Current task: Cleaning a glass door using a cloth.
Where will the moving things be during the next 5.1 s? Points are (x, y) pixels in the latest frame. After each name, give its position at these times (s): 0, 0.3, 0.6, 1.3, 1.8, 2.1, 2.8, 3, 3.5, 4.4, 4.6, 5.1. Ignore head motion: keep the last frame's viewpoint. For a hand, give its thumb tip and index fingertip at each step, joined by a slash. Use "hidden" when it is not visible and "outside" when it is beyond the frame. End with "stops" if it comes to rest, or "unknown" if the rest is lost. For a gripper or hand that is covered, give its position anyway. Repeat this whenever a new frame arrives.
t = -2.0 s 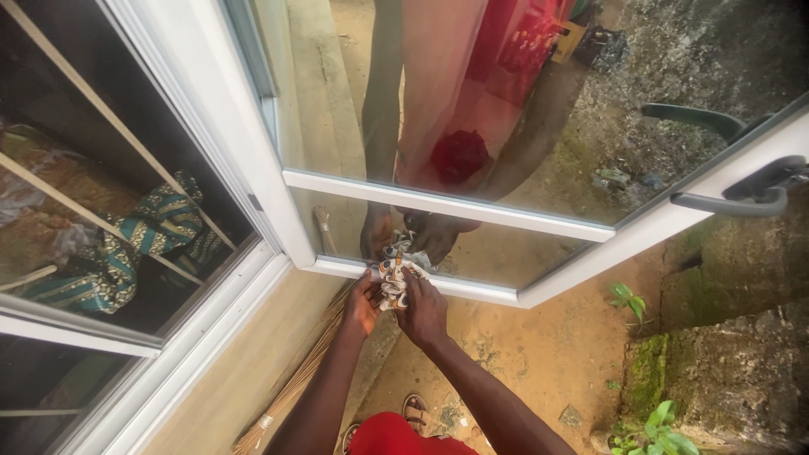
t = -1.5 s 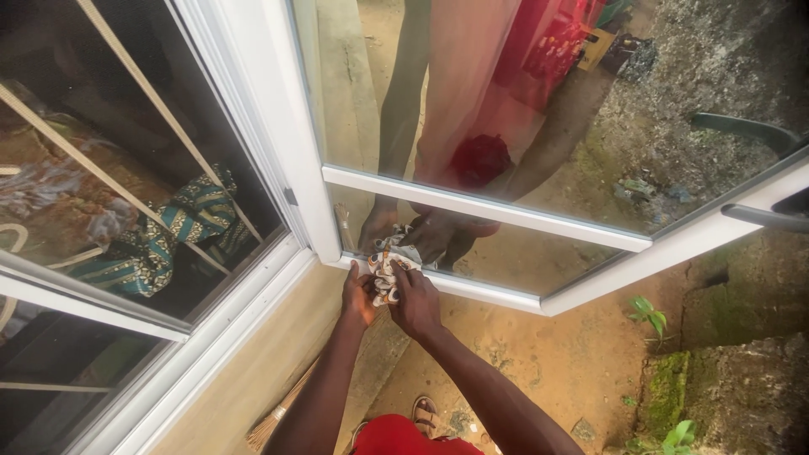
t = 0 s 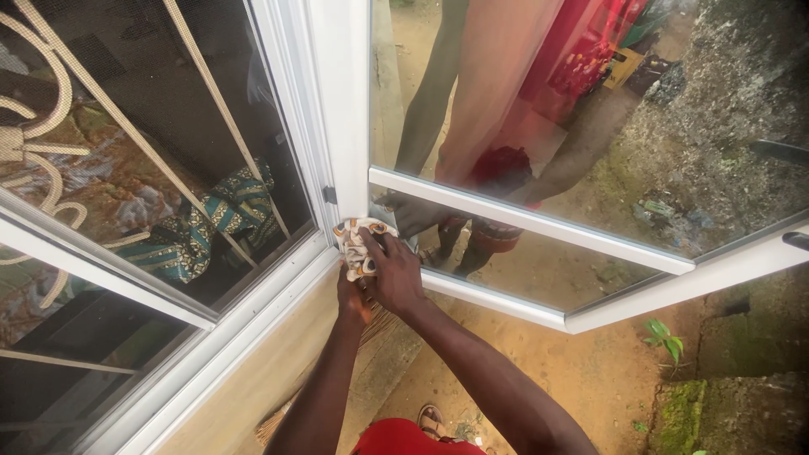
white patterned cloth: (360, 245) (359, 231) (363, 230) (382, 223) (444, 237) (479, 247) (544, 267) (557, 274) (611, 289) (585, 302) (565, 308) (544, 318)
left hand: (343, 263)/(362, 257) (350, 266)/(369, 263) (366, 268)/(381, 265) (379, 270)/(391, 267) (391, 266)/(400, 280) (399, 269)/(413, 274) (422, 274)/(428, 276) (421, 274)/(430, 279) stops
right hand: (367, 280)/(364, 228) (363, 267)/(368, 209) (364, 258)/(378, 194) (383, 255)/(397, 194) (444, 267)/(465, 210) (474, 272)/(503, 222) (536, 292)/(573, 245) (551, 296)/(592, 252) (604, 305)/(661, 268) (570, 320)/(627, 288) (553, 325)/(604, 297) (535, 337)/(568, 313)

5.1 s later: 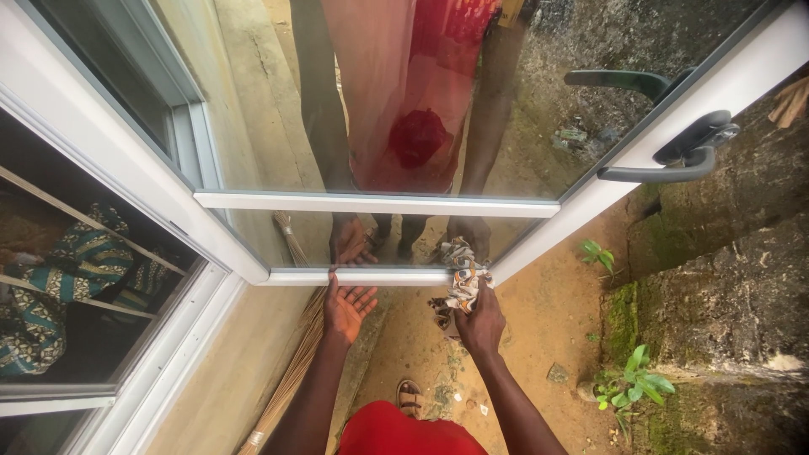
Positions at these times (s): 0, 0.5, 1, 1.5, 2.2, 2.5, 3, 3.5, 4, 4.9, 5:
white patterned cloth: (463, 289) (432, 294) (379, 300) (337, 303) (297, 307) (268, 288) (197, 263) (228, 235) (300, 230) (462, 233) (474, 230)
left hand: (331, 276)/(357, 279) (330, 275)/(354, 282) (333, 276)/(359, 281) (316, 278)/(338, 275) (276, 287)/(301, 279) (268, 289)/(294, 280) (281, 288)/(302, 284) (305, 281)/(323, 281) (313, 281)/(329, 280) (331, 280)/(347, 282) (331, 280)/(346, 282)
right hand: (459, 310)/(483, 278) (430, 309)/(448, 277) (384, 320)/(390, 279) (339, 321)/(344, 276) (305, 323)/(299, 280) (288, 312)/(274, 268) (220, 291)/(194, 236) (244, 263)/(241, 194) (306, 259)/(313, 193) (452, 259)/(481, 212) (462, 258)/(492, 214)

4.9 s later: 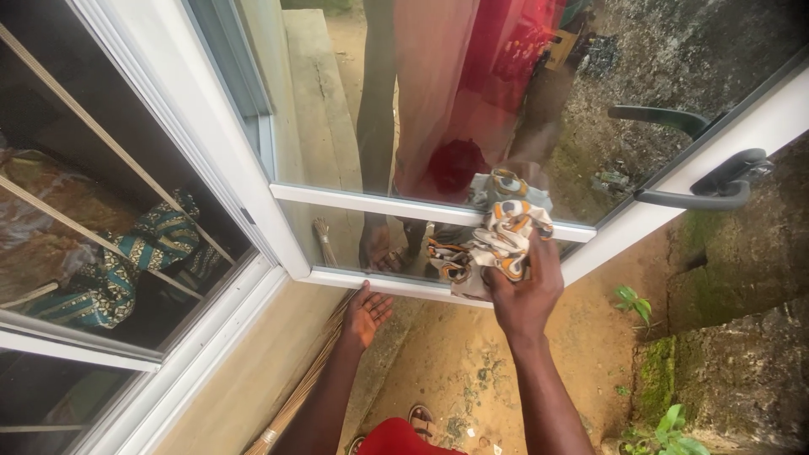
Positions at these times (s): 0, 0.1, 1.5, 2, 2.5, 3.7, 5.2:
white patterned cloth: (502, 241) (513, 240) (532, 304) (512, 319) (478, 312) (371, 294) (291, 267)
left hand: (364, 283)/(377, 288) (364, 283)/(376, 288) (366, 283)/(375, 288) (366, 283)/(378, 289) (368, 284)/(380, 289) (360, 290)/(373, 286) (278, 277)/(299, 261)
right hand: (489, 265)/(522, 223) (499, 266)/(531, 227) (541, 308)/(560, 295) (511, 320)/(531, 320) (476, 324)/(496, 312) (382, 322)/(380, 282) (314, 296)/(301, 252)

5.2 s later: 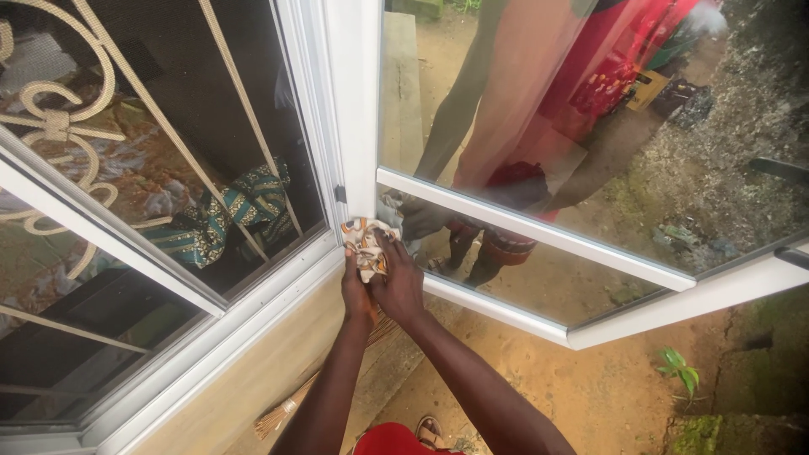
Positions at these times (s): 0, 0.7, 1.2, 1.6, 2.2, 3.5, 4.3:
white patterned cloth: (367, 245) (390, 214) (446, 232) (469, 243) (519, 268) (623, 318) (611, 315)
left hand: (347, 252)/(365, 242) (381, 249)/(376, 230) (428, 259)/(427, 236) (453, 267)/(452, 250) (499, 289)/(497, 268) (595, 331)/(587, 314) (439, 292)/(433, 295)
right hand: (381, 277)/(379, 233) (400, 249)/(406, 208) (449, 266)/(464, 227) (463, 307)/(462, 269) (509, 327)/(525, 291) (594, 350)/(631, 323) (614, 329)/(662, 312)

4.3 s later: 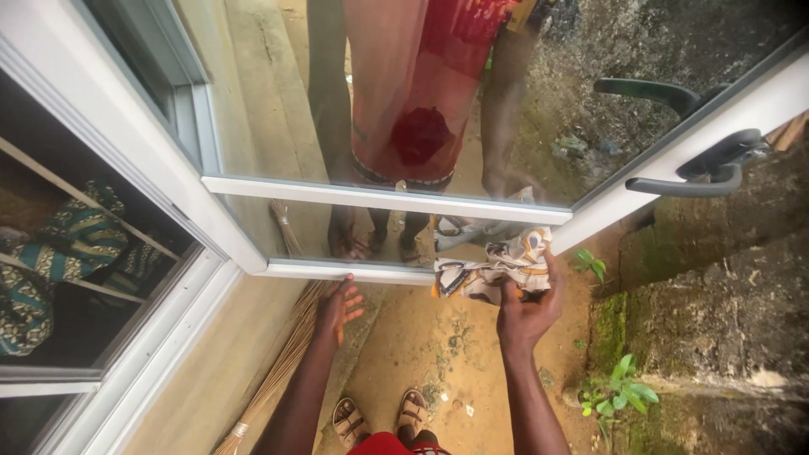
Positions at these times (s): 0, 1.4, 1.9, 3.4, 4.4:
white patterned cloth: (504, 265) (542, 248) (522, 265) (436, 294) (373, 297)
right hand: (510, 279)/(547, 251) (512, 249)/(576, 241) (501, 268)/(554, 262) (462, 279)/(456, 282) (395, 279)/(387, 285)

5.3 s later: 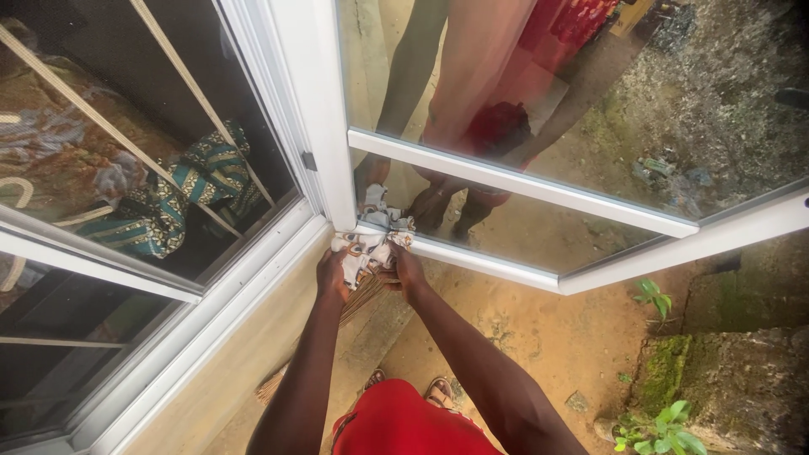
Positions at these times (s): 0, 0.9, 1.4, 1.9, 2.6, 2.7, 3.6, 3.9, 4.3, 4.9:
white patterned cloth: (368, 253) (349, 238) (352, 213) (356, 185) (399, 200) (401, 203) (389, 236) (389, 241) (398, 248) (418, 255)
left hand: (345, 248)/(348, 241) (327, 236)/(323, 230) (325, 212)/(319, 201) (325, 190)/(322, 173) (373, 202)/(371, 194) (373, 204)/(370, 195) (369, 233)/(368, 226) (374, 238)/(371, 228) (384, 245)/(380, 237) (403, 253)/(399, 244)
right hand: (391, 240)/(382, 256) (373, 227)/(370, 242) (383, 202)/(373, 208) (402, 179)/(381, 179) (442, 198)/(423, 193) (441, 202)/(421, 197) (418, 238)/(398, 240) (417, 244)/(400, 246) (426, 249)/(413, 253) (446, 256)/(434, 260)

